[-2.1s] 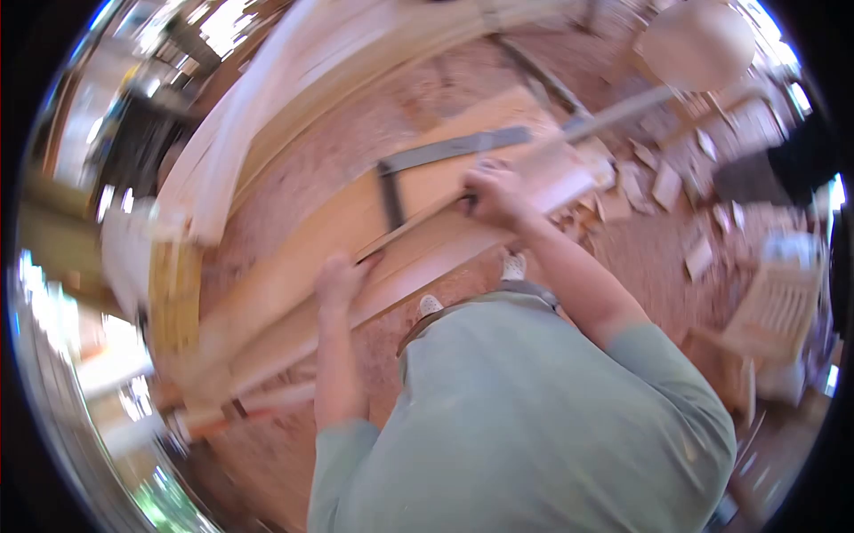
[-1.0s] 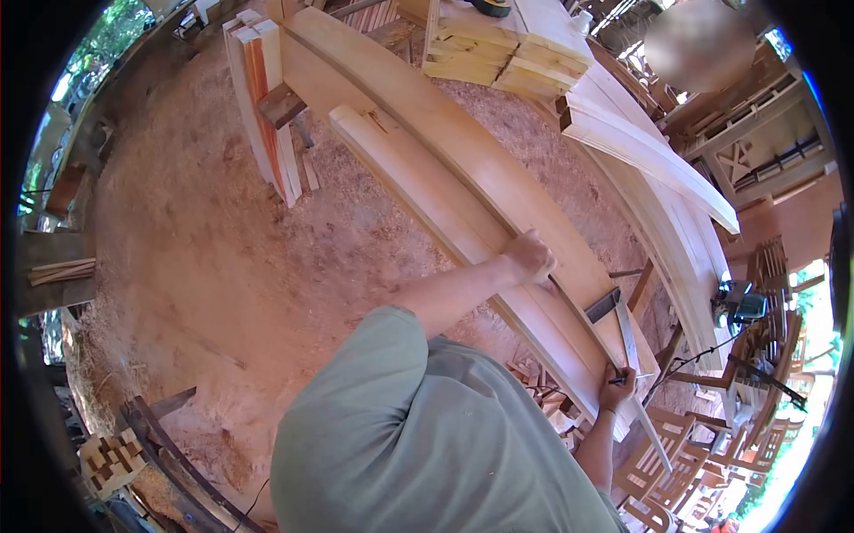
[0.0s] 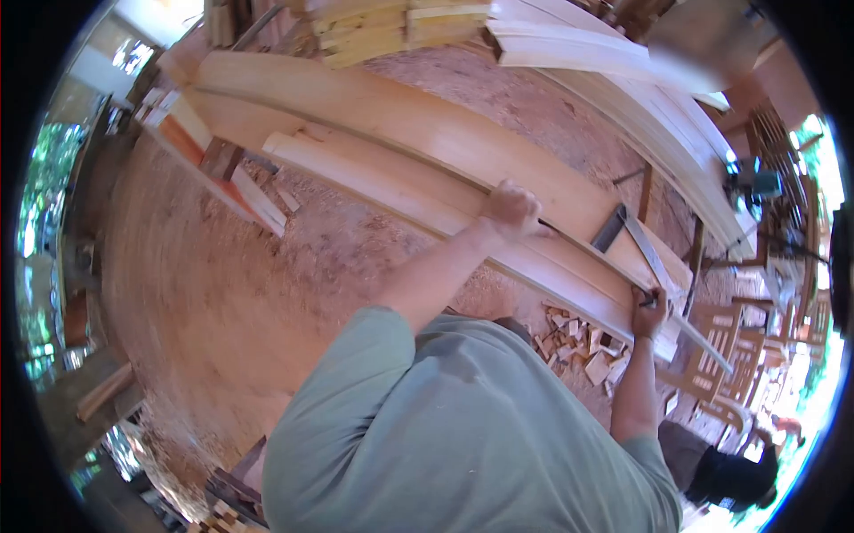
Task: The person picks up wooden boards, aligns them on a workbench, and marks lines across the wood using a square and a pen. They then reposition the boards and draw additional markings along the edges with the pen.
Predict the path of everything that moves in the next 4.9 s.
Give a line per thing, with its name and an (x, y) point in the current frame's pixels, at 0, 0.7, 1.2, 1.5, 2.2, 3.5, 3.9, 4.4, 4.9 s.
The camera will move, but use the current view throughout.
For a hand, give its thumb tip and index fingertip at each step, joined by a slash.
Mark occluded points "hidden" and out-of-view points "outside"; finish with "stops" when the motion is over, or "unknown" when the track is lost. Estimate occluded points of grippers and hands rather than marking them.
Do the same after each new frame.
long thin wooden strip: (574, 241) (590, 251) (593, 251) (593, 249) (583, 246) stops
ballpoint pen with black cap: (658, 297) (654, 295) (655, 290) (655, 289) (651, 274) (631, 271) stops
left hand: (551, 239)/(526, 214) (540, 199)/(510, 201) (520, 181)/(494, 180) (520, 181)/(496, 182) (518, 186)/(500, 190) (536, 193)/(519, 200) stops
right hand: (636, 289)/(650, 291) (633, 288)/(647, 289) (634, 289)/(647, 291) (636, 290)/(646, 293) (629, 286)/(636, 282) (610, 270)/(625, 276) stops

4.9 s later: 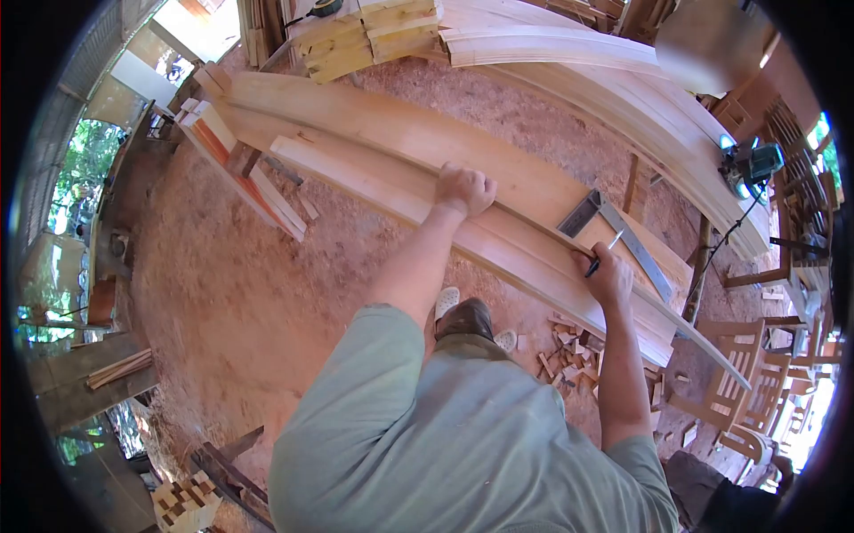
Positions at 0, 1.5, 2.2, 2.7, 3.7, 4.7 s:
long thin wooden strip: (539, 227) (523, 219) (531, 222) stops
ballpoint pen with black cap: (603, 255) (564, 229) (566, 227) (571, 222) (361, 246) (373, 243)
left hand: (489, 179)/(478, 189) (502, 187)/(488, 199) (524, 233)/(499, 213) (527, 223)/(506, 205) stops
right hand: (578, 254)/(596, 262) (535, 228)/(556, 239) (538, 230)/(556, 238) (536, 221)/(547, 214) (347, 276)/(350, 264) (357, 274)/(352, 250)

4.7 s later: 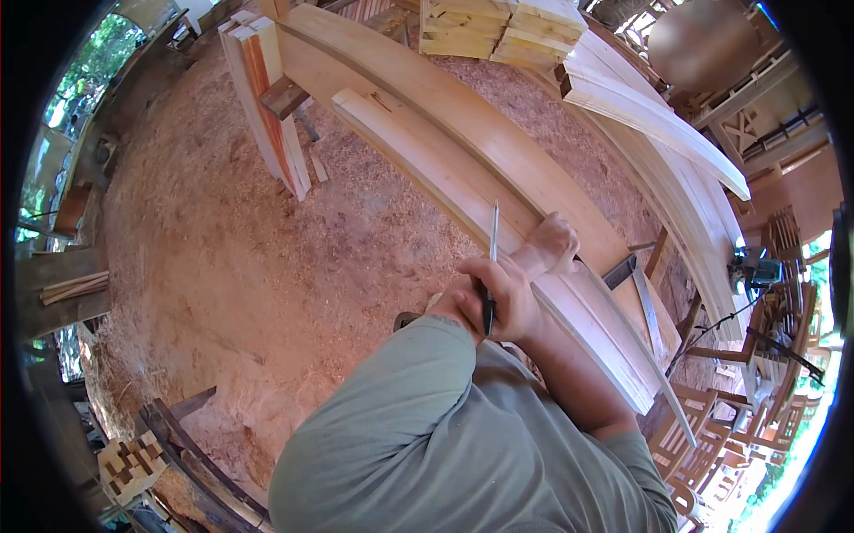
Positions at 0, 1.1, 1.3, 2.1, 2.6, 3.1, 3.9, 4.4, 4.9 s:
long thin wooden strip: (587, 268) (588, 268) (588, 269) (589, 268) (589, 267) (588, 269) (588, 270) (590, 276) (597, 283)
ballpoint pen with black cap: (491, 266) (495, 272) (495, 273) (498, 276) (499, 277) (497, 267) (579, 285) (630, 316) (629, 314)
right hand: (461, 293)/(465, 267) (463, 297)/(469, 276) (463, 297)/(469, 278) (464, 299)/(473, 282) (464, 301)/(472, 281) (462, 296)/(471, 270) (555, 282)/(560, 279) (610, 311)/(621, 310) (613, 311)/(619, 316)

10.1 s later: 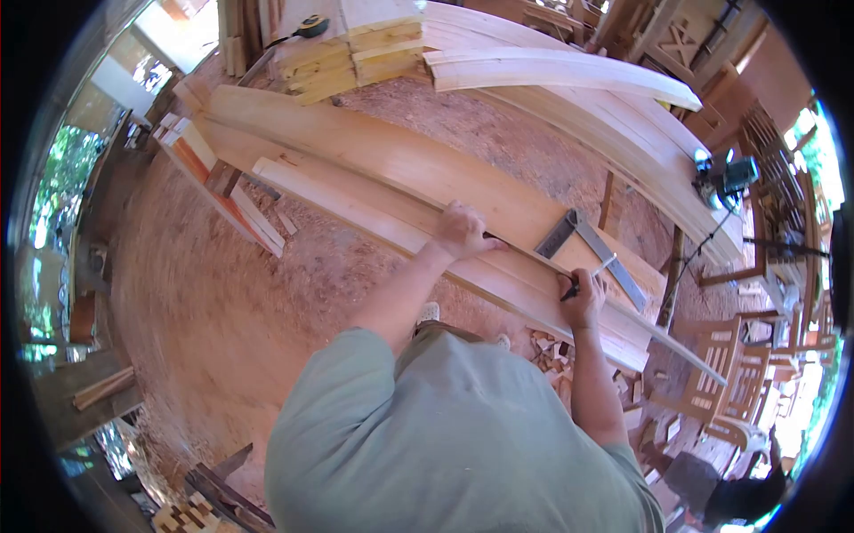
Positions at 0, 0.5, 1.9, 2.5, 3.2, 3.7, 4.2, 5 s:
long thin wooden strip: (527, 253) (533, 254) (524, 250) (533, 254) (534, 256) (523, 252) (545, 259) (553, 265)
ballpoint pen with black cap: (588, 276) (592, 280) (594, 284) (590, 282) (670, 371) (678, 389) (674, 335) (681, 352)
left hand: (503, 252)/(477, 233) (505, 249)/(476, 229) (505, 250)/(478, 232) (508, 252)/(482, 230) (501, 245)/(472, 229) (485, 215)/(466, 221) stops
right hand: (564, 277)/(574, 276) (568, 282)/(576, 278) (569, 279)/(579, 276) (567, 280)/(576, 275) (673, 362)/(685, 359) (685, 381)/(686, 371) (666, 326)/(675, 319) (683, 340)/(686, 333)

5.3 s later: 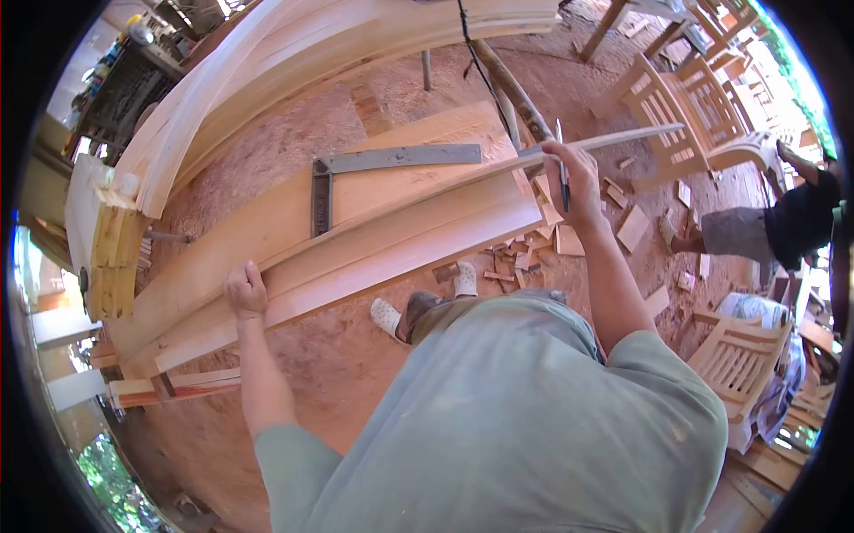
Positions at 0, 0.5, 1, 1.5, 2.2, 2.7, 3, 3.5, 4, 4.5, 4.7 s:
long thin wooden strip: (320, 239) (315, 245) (312, 250) (310, 251) (306, 252) stops
ballpoint pen with black cap: (562, 167) (574, 191) (540, 198) (556, 195) stops
right hand: (551, 160)/(548, 146) (551, 171)/(544, 164) (512, 184)/(513, 180) (527, 181)/(527, 177) stops

